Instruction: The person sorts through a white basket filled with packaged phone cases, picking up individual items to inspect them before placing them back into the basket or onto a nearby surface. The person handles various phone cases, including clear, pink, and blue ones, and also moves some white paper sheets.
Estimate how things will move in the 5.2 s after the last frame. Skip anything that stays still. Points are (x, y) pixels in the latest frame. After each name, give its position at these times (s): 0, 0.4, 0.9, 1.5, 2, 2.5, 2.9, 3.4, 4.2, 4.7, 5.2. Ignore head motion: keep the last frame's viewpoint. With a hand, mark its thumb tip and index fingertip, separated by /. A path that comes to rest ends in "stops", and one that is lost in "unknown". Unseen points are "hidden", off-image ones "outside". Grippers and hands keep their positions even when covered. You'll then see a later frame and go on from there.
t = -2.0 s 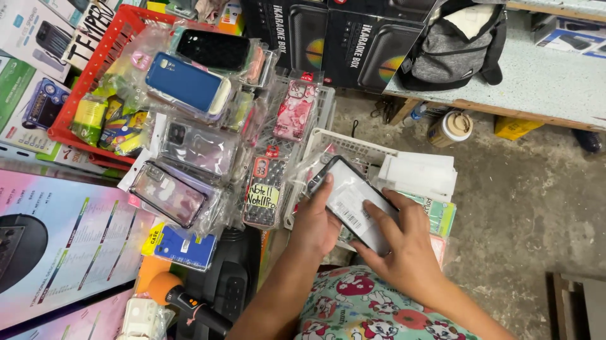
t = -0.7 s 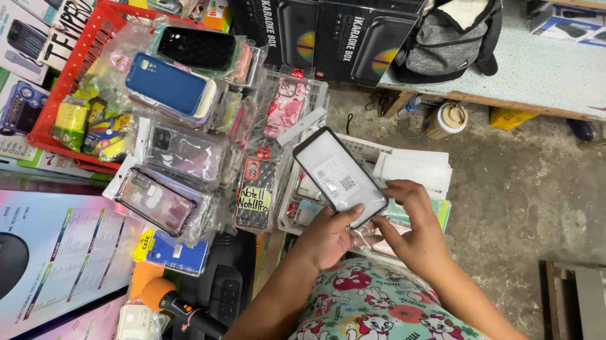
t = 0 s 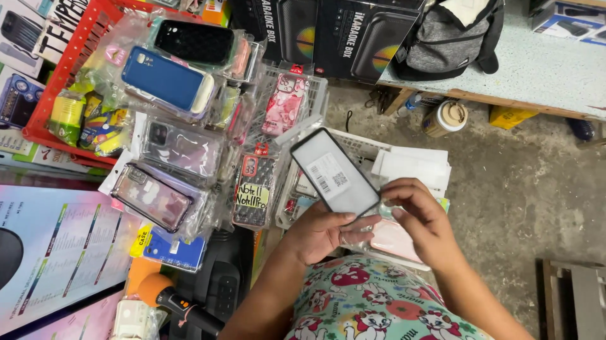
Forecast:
blue phone case in clear sleeve: (335, 176) (333, 177) (331, 187) (339, 180) (337, 178) (338, 183) (339, 185) (367, 198) (347, 216) (290, 237) (282, 228)
left hand: (349, 215)/(364, 197) (350, 226)/(360, 208) (349, 212)/(359, 214) (363, 214)/(358, 199) (354, 217)/(351, 200) (337, 203)/(340, 189) (340, 203)/(339, 191) (372, 214)/(368, 204) (310, 231)/(307, 223) (254, 236)/(257, 222) (273, 238)/(269, 220)
right hand: (395, 215)/(386, 200) (386, 223)/(384, 218) (376, 201)/(382, 200) (378, 199)/(383, 196) (376, 198)/(374, 190) (379, 199)/(375, 190) (416, 199)/(411, 175) (412, 245)/(417, 232) (388, 231)/(386, 220) (344, 261)/(334, 249) (335, 259)/(328, 240)

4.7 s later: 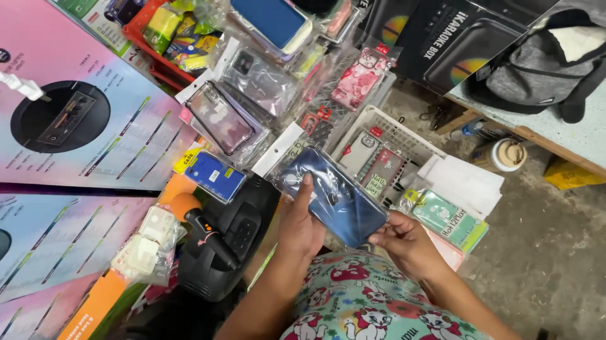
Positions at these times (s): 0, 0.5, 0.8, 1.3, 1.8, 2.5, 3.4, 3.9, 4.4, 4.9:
blue phone case in clear sleeve: (334, 196) (324, 186) (315, 178) (333, 193) (303, 200) (325, 187) (369, 175) (361, 167) (482, 191) (490, 222)
left hand: (307, 179)/(312, 169) (325, 186)/(325, 171) (312, 180)/(308, 164) (339, 196)/(341, 179) (325, 198)/(327, 186) (335, 217)/(336, 205) (353, 218)/(351, 201) (357, 211)/(355, 198) (374, 208)/(373, 195) (402, 203)/(396, 193)
right hand: (373, 240)/(368, 225) (365, 235)/(363, 216) (376, 225)/(375, 218) (371, 231)/(368, 209) (386, 199)/(348, 206) (373, 215)/(371, 203) (383, 208)/(380, 199) (383, 207)/(381, 194) (492, 232)/(499, 219) (500, 256)/(500, 241)

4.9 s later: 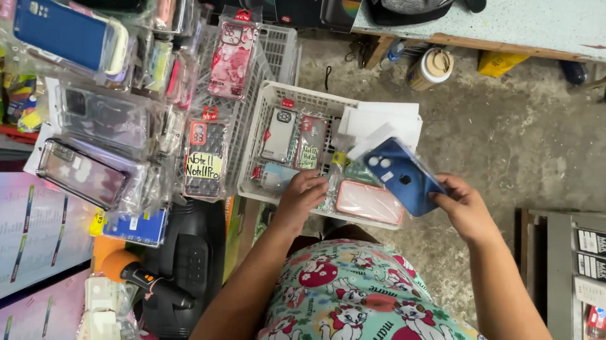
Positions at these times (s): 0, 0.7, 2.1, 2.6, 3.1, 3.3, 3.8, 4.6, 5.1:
blue phone case in clear sleeve: (405, 176) (392, 170) (385, 173) stops
clear phone case with dark purple rim: (82, 174) (82, 174) (82, 174) (82, 174) (85, 205) (78, 218) (89, 235) (209, 216) (263, 178)
clear plastic sleeve with white hang tab: (78, 172) (78, 172) (78, 172) (78, 172) (77, 203) (71, 216) (104, 236) (195, 198) (251, 204)
white paper insert sheet: (384, 123) (384, 123) (374, 135) (220, 137) (81, 188) (78, 201) (99, 228) (220, 210) (270, 176)
left hand: (323, 185)/(318, 173) (343, 183)/(334, 172) (181, 235)/(183, 225) (95, 225)/(99, 224) (109, 226)/(105, 217) (106, 241)/(92, 228) (132, 261)/(112, 224) (192, 229)/(211, 195) (257, 216)/(257, 178)
right hand: (433, 197)/(429, 183) (415, 174)/(410, 158) (391, 120)/(386, 113) (238, 138)/(235, 131) (82, 183)/(80, 169) (78, 197)/(76, 184) (120, 231)/(95, 218) (232, 258)/(222, 203) (294, 209)/(284, 180)

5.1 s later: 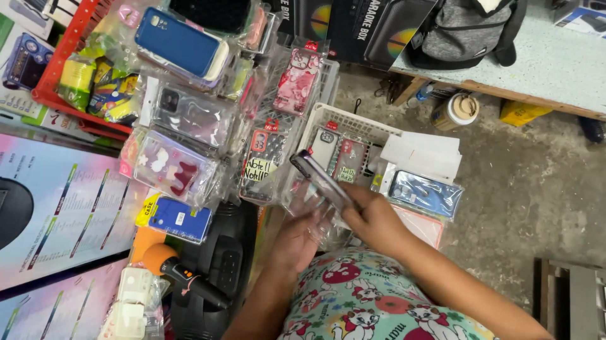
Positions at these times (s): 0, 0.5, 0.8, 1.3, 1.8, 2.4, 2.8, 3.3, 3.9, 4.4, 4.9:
clear phone case with dark purple rim: (322, 180) (363, 178) (374, 183) (400, 198) (393, 194) (378, 190) (358, 187) (334, 187) (338, 175) (341, 184) (336, 188)
clear plastic sleeve with white hang tab: (308, 203) (316, 198) (323, 187) (332, 176) (338, 182) (343, 195) (335, 183) (326, 179) (335, 172) (331, 170) (323, 165)
white paper insert sheet: (323, 181) (363, 180) (375, 184) (394, 196) (388, 193) (375, 190) (356, 186) (332, 189) (335, 176) (338, 186) (334, 189)
left hand: (313, 214)/(310, 182) (319, 204)/(326, 184) (322, 197)/(314, 163) (326, 181)/(312, 155) (341, 187)/(340, 161) (343, 187)/(345, 184) (336, 177)/(351, 175) (304, 173)/(324, 169) (308, 161)/(327, 155) (316, 166)/(312, 148) (312, 168)/(325, 163)
right hand: (346, 211)/(336, 186) (373, 193)/(369, 173) (401, 211)/(396, 191) (407, 223)/(391, 202) (397, 220)/(384, 199) (382, 223)/(369, 197) (374, 231)/(362, 206) (377, 218)/(371, 201) (388, 216)/(386, 185) (376, 216)/(374, 209) (371, 224)/(368, 207)

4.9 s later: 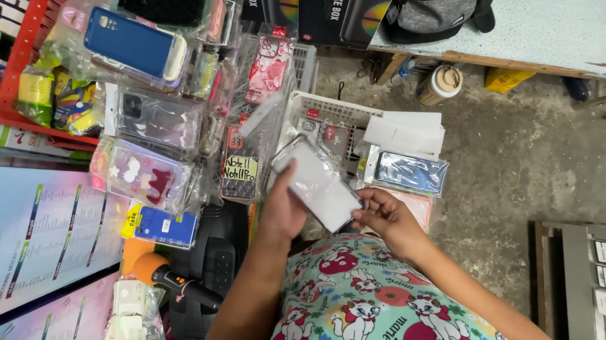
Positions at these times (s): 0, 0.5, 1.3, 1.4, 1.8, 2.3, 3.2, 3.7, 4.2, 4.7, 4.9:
clear phone case with dark purple rim: (317, 183) (318, 175) (314, 179) (312, 177) (306, 170) (309, 168) (307, 168) (305, 163) (298, 160) (327, 172) (325, 174)
clear plastic sleeve with white hang tab: (301, 161) (308, 161) (311, 174) (310, 174) (304, 168) (305, 166) (303, 166) (301, 161) (294, 158) (324, 168) (322, 169)
white paper insert sheet: (317, 183) (318, 175) (314, 179) (312, 177) (306, 170) (309, 168) (307, 168) (305, 163) (298, 160) (327, 172) (325, 174)
left hand: (292, 165)/(307, 157) (326, 183)/(331, 172) (322, 198)/(327, 184) (326, 200)/(328, 184) (326, 207)/(328, 179) (320, 190)/(331, 174) (311, 183)/(332, 171) (308, 179)/(330, 168) (315, 190)/(322, 163) (333, 207)/(351, 190) (322, 208)/(346, 187)
right hand: (358, 215)/(354, 198) (357, 207)/(353, 186) (343, 222)/(352, 181) (344, 217)/(356, 176) (361, 219)/(359, 200) (357, 201)/(364, 192) (354, 204)/(356, 193) (350, 210)/(349, 192) (358, 215)/(349, 200) (349, 210)/(346, 201) (344, 209)/(344, 185)

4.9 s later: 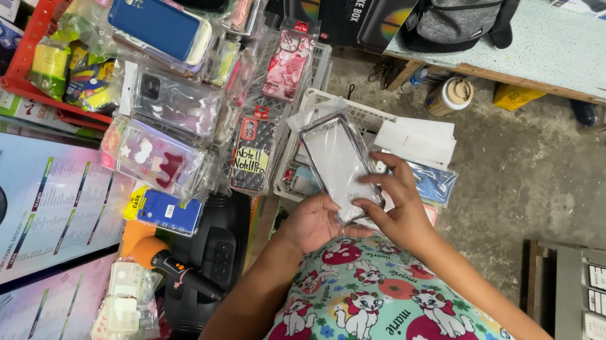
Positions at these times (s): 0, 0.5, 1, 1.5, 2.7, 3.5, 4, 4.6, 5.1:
clear phone case with dark purple rim: (342, 169) (351, 174) (343, 176) (370, 182) (344, 204) (383, 191) (402, 217) (409, 218) (415, 214)
clear plastic sleeve with white hang tab: (339, 164) (349, 169) (341, 173) (364, 181) (339, 202) (378, 190) (396, 216) (404, 216) (410, 212)
white paper insert sheet: (342, 169) (351, 174) (343, 176) (370, 182) (344, 204) (383, 191) (402, 217) (409, 218) (415, 214)
left hand: (335, 203)/(360, 185) (351, 215)/(365, 194) (345, 203)/(354, 192) (330, 191)/(337, 180) (297, 192)/(316, 190) (340, 191)/(338, 197) (365, 221)/(362, 210) (376, 216)/(373, 207) (376, 208)/(374, 201)
right hand: (358, 206)/(360, 182) (363, 191)/(390, 148) (366, 215)/(360, 190) (404, 188)/(393, 182) (368, 212)/(363, 208) (414, 194)/(413, 189) (435, 222)/(434, 216) (443, 220)/(440, 208) (447, 219)/(445, 209)

